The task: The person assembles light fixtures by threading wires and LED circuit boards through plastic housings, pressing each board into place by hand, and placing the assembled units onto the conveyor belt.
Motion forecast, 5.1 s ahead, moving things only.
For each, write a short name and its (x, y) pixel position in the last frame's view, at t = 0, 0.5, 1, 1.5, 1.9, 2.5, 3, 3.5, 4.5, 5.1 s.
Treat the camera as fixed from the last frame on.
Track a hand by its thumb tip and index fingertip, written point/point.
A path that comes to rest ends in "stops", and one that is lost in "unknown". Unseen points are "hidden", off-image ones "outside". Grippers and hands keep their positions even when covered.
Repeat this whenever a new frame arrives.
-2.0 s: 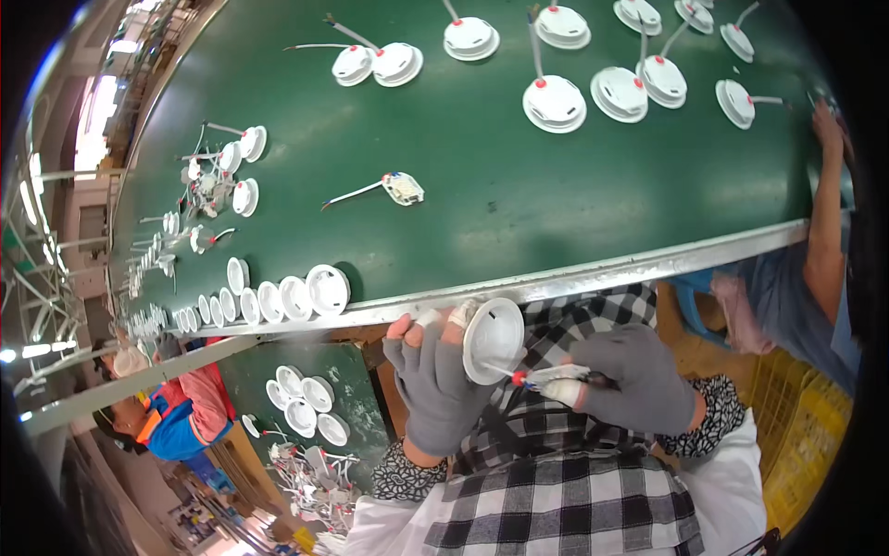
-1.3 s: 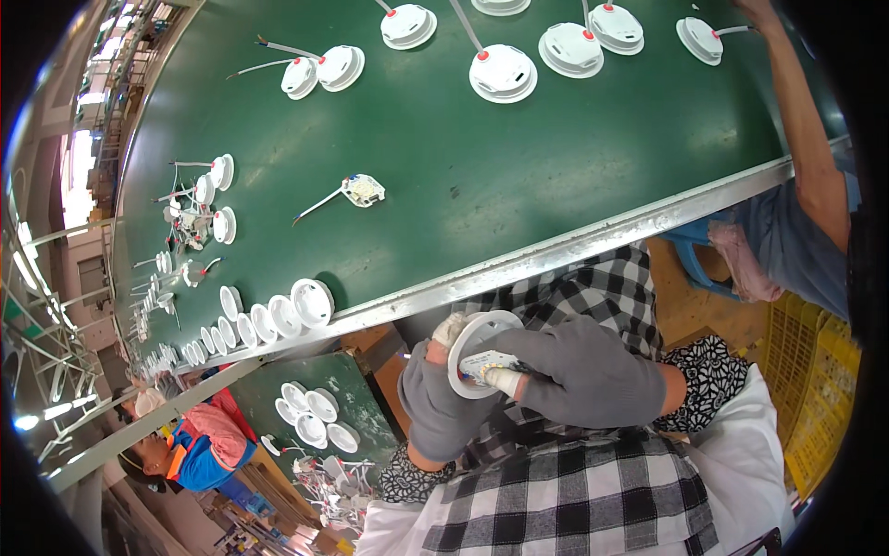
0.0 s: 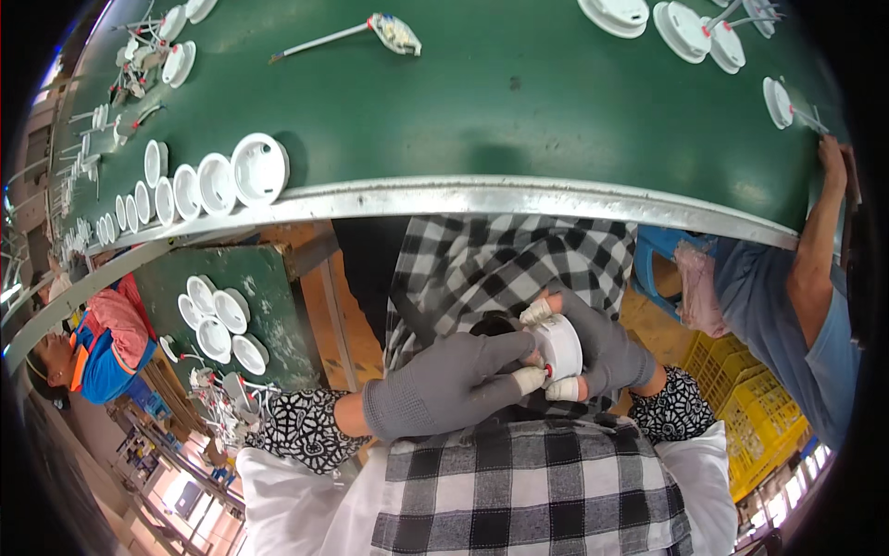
white round plastic housing: (557, 347) (534, 363) (503, 363) (500, 378) (502, 377) (506, 389) (506, 379) (503, 378) (508, 371) (510, 370)
LED circuit board with wire: hidden hidden (501, 362) (502, 378) (505, 378) (506, 389) (507, 381) (507, 378) (506, 372) (508, 371)
left hand: (532, 380)/(529, 370) (508, 407)/(513, 388) (508, 413)/(500, 314) (510, 427)/(510, 332) (511, 423)/(506, 329) (507, 429)/(516, 345) (509, 431)/(514, 338) (492, 371)/(506, 340) (515, 418)/(523, 327) (514, 419)/(526, 333)
right hand: (548, 399)/(527, 322) (528, 410)/(514, 344) (551, 403)/(543, 354) (548, 403)/(532, 393) (539, 409)/(527, 395) (542, 422)/(526, 406) (538, 408)/(518, 395) (537, 403)/(512, 394) (510, 372)/(501, 358) (508, 378)/(506, 371)

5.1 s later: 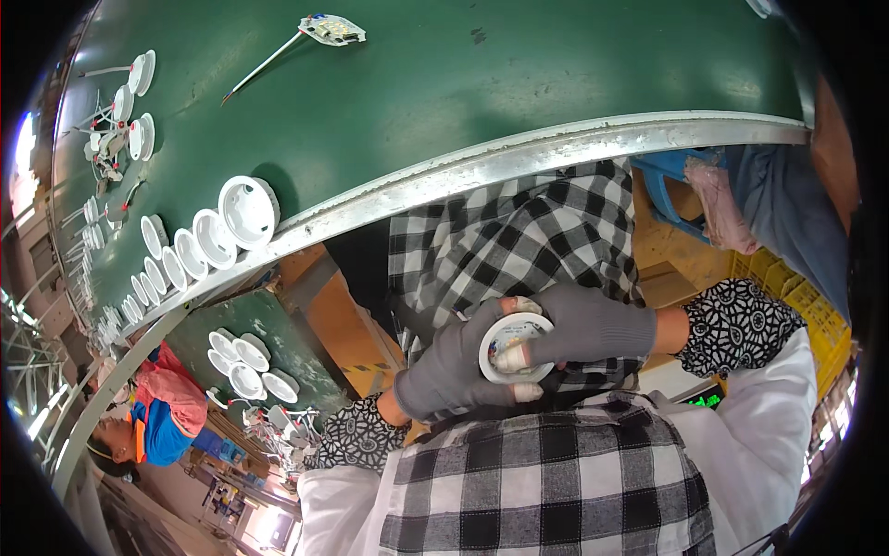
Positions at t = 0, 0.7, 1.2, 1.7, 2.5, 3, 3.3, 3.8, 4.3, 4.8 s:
white round plastic housing: (515, 349) (513, 342) (517, 340) (516, 344) (516, 336) (519, 340) (512, 334) (506, 324) (492, 9) outside
LED circuit board with wire: (514, 350) (510, 343) (515, 339) (513, 342) (512, 335) (514, 336) (509, 329) (504, 316) hidden hidden
left hand: (531, 399)/(526, 306) (528, 392)/(526, 304) (532, 392)/(527, 300) (539, 388)/(521, 301) (538, 382)/(523, 291) (541, 383)/(522, 292) (540, 378)/(520, 291) (541, 368)/(509, 277) (373, 291)/(260, 274) (407, 268)/(323, 231)
right hand: (510, 360)/(515, 350) (513, 354)/(507, 332) (516, 340)/(511, 326) (512, 338)/(508, 321) (517, 341)/(509, 322) (512, 338)/(497, 311) (511, 326)/(499, 297) (530, 299)/(501, 281) (551, 60)/outside outside

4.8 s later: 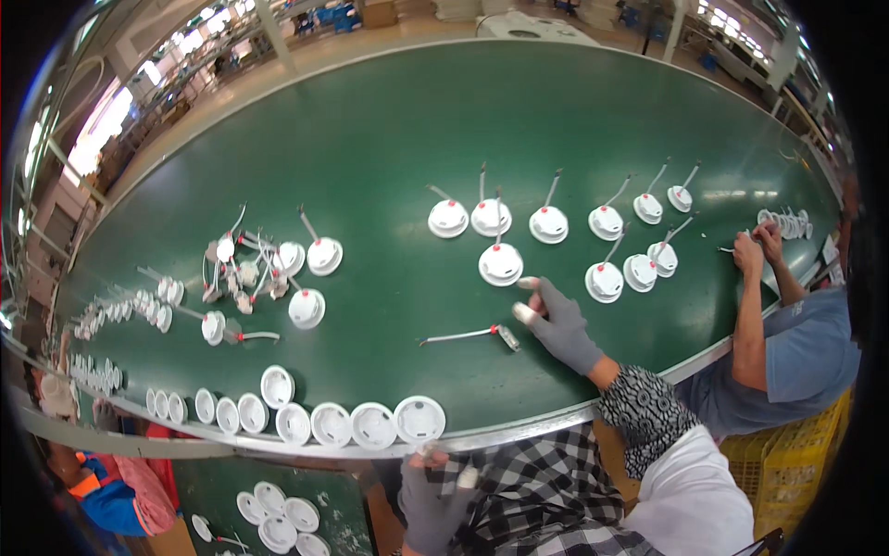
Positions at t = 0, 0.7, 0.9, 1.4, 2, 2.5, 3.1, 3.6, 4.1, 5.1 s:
white round plastic housing: (420, 420) (420, 420) (420, 420) (420, 420) (420, 420) (420, 420) (478, 406) (534, 461) (458, 459) (486, 480)
LED circuit board with wire: (508, 336) (548, 422) (568, 430) (585, 398) (604, 411) (561, 459) (580, 402) (557, 418) (594, 447) (493, 482)
left hand: (473, 474)/(434, 447) (514, 445)/(506, 410) (529, 463)/(531, 437) (517, 467)/(508, 461) (462, 518)/(461, 506) (524, 487)/(522, 485) (450, 407)/(454, 386) (542, 503)/(521, 434) (483, 473)/(439, 441) (502, 501)/(462, 461)
right hand: (517, 316)/(522, 286) (542, 422)/(531, 396) (576, 454)/(550, 411) (587, 391)/(568, 411) (597, 413)/(585, 428) (563, 454)/(560, 453) (574, 400)/(567, 393) (548, 418)/(552, 407) (596, 449)/(592, 432) (502, 502)/(498, 468)

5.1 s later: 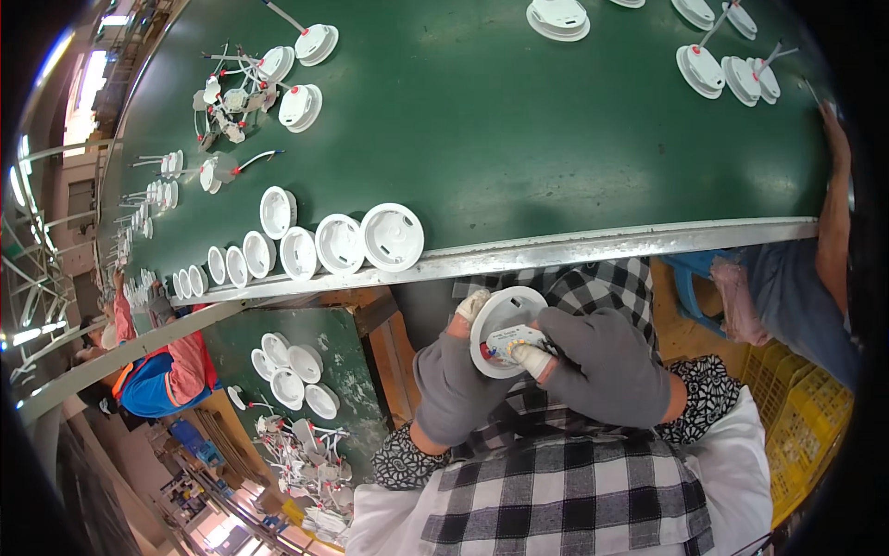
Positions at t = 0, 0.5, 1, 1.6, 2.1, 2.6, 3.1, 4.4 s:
white round plastic housing: (508, 332) (528, 349) (532, 369) (573, 402) (580, 404) (545, 395) (545, 400) (526, 388)
LED circuit board with wire: (514, 342) (533, 350) (537, 374) hidden hidden (550, 399) (544, 403) (526, 389)
left hand: (534, 360)/(477, 300) (493, 371)/(489, 326) (498, 385)/(505, 366) (548, 425)/(553, 405) (555, 433)/(555, 417) (551, 438)/(544, 359) (534, 440)/(550, 368) (519, 380)/(530, 360)
right hand: (527, 371)/(527, 314) (524, 392)/(539, 299) (536, 412)/(543, 313) (572, 436)/(552, 381) (583, 436)/(564, 388) (572, 424)/(560, 355) (574, 424)/(564, 413) (543, 407)/(534, 368)

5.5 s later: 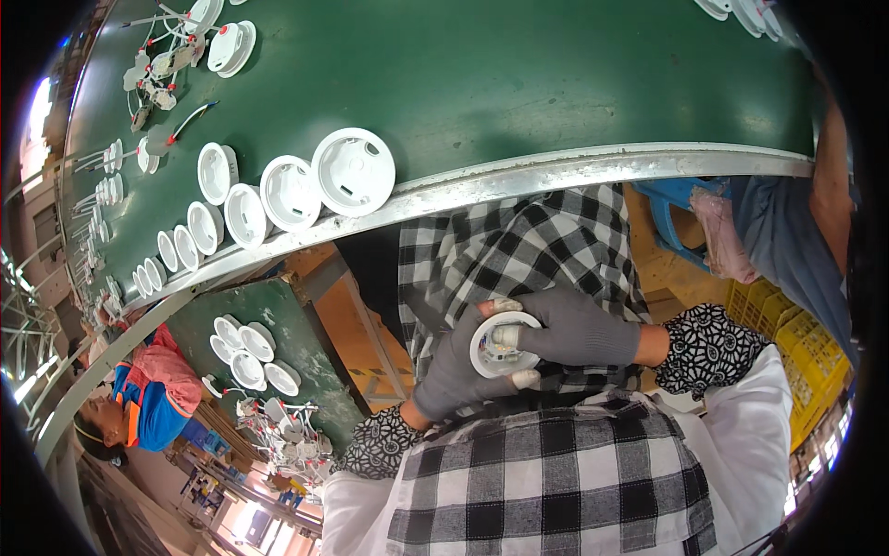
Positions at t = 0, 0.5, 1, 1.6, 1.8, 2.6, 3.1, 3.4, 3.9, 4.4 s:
white round plastic housing: (506, 346) (506, 342) (496, 52) outside stops
white round plastic housing: (353, 171) (353, 171) (353, 171) (419, 151) (396, 148) (285, 161) (239, 171) stops
LED circuit board with wire: hidden hidden hidden hidden hidden (162, 69) (402, 92) (559, 268) (556, 257) (549, 166)
white round plastic housing: (290, 193) (290, 193) (290, 193) (345, 158) (327, 142) (210, 215) stops
white round plastic housing: (246, 215) (246, 215) (246, 215) (282, 187) (258, 201) (197, 245) stops
white round plastic housing: (204, 227) (204, 227) (204, 227) (204, 227) (210, 230) (179, 207) stops
left hand: (532, 383)/(507, 303) (531, 385)/(508, 301) (388, 262)/(305, 225) (364, 192)/(308, 146) (343, 173)/(300, 133) (197, 58)/(185, 48) (398, 165)/(371, 145) (498, 280)/(497, 248) (510, 320)/(516, 289) (417, 281)/(397, 267)
right hand: (506, 338)/(486, 316) (509, 348)/(492, 321) (539, 50)/(507, 20) (463, 216)/(426, 101) (414, 203)/(369, 98) (318, 237)/(269, 177) (394, 96)/(380, 77) (562, 294)/(549, 273) (543, 261)/(559, 253) (542, 145)/(563, 192)

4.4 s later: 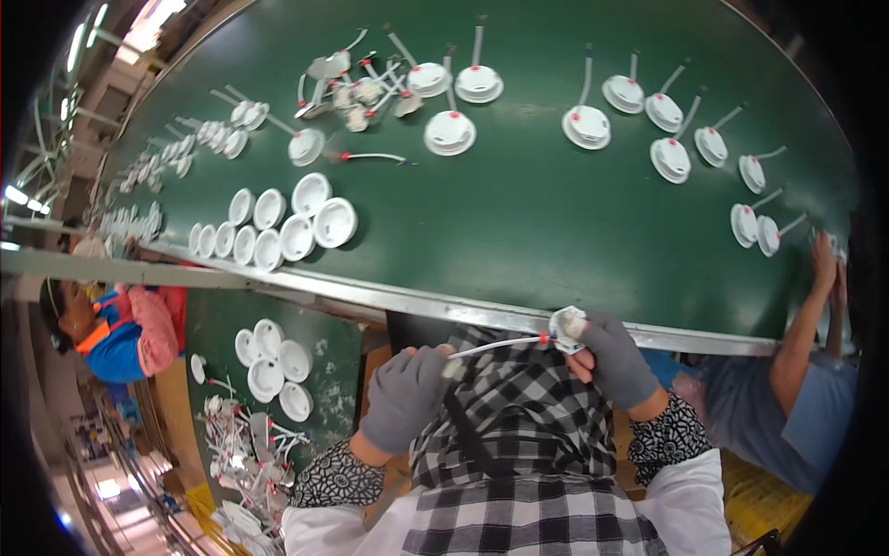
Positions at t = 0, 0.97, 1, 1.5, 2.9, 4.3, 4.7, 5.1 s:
white round plastic housing: (335, 222) (335, 222) (335, 222) (335, 222) (539, 365) (480, 388) (477, 393) (465, 401)
LED circuit board with wire: (568, 328) (641, 299) (642, 297) (627, 303) (602, 313) (497, 388) (496, 382) (475, 400)
left hand: (453, 371)/(447, 356) (503, 165)/(479, 124) (507, 167)/(487, 127) (336, 194)/(324, 155) (535, 407)/(526, 324) (489, 413)/(484, 338) (481, 417)/(485, 348) (461, 432)/(468, 391)
right hand: (569, 315)/(570, 346) (639, 290)/(625, 301) (641, 290)/(627, 300) (633, 293)/(618, 308) (604, 314)/(590, 299) (507, 414)/(519, 363) (499, 412)/(517, 349) (495, 409)/(486, 357)

